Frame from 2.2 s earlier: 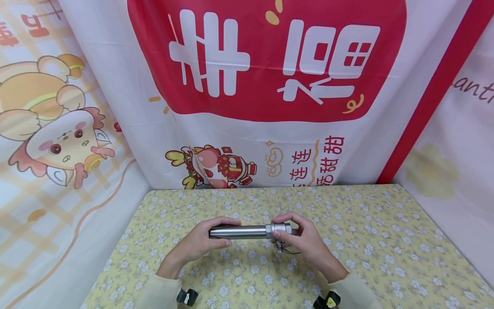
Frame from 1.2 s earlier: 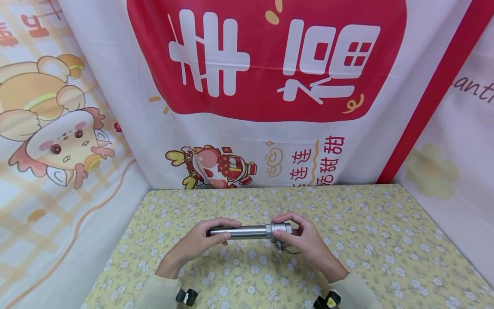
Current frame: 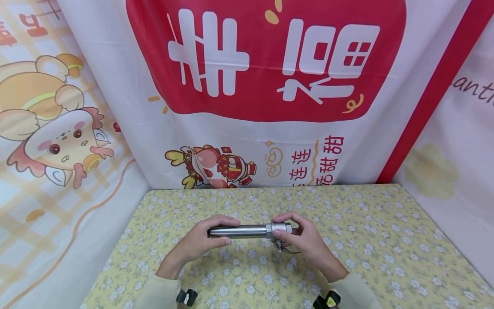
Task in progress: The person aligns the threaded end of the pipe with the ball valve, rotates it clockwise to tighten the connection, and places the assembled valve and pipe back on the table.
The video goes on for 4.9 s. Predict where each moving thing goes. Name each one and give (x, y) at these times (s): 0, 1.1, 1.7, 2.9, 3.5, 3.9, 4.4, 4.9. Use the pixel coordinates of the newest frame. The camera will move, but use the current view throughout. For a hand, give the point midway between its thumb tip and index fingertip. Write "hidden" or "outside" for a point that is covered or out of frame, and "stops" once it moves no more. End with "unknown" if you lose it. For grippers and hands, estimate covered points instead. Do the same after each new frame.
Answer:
steel threaded pipe: (238, 232) (237, 234) (238, 234) (240, 236) (237, 237) (232, 236) (215, 226) (200, 217)
metal ball valve: (280, 231) (279, 232) (279, 232) (278, 233) (274, 234) (266, 235) (242, 221) (222, 208)
left hand: (232, 231) (231, 230) (232, 231) (236, 237) (234, 237) (229, 236) (209, 229) (193, 223)
right hand: (270, 225) (269, 226) (269, 226) (269, 228) (263, 233) (255, 233) (233, 222) (216, 209)

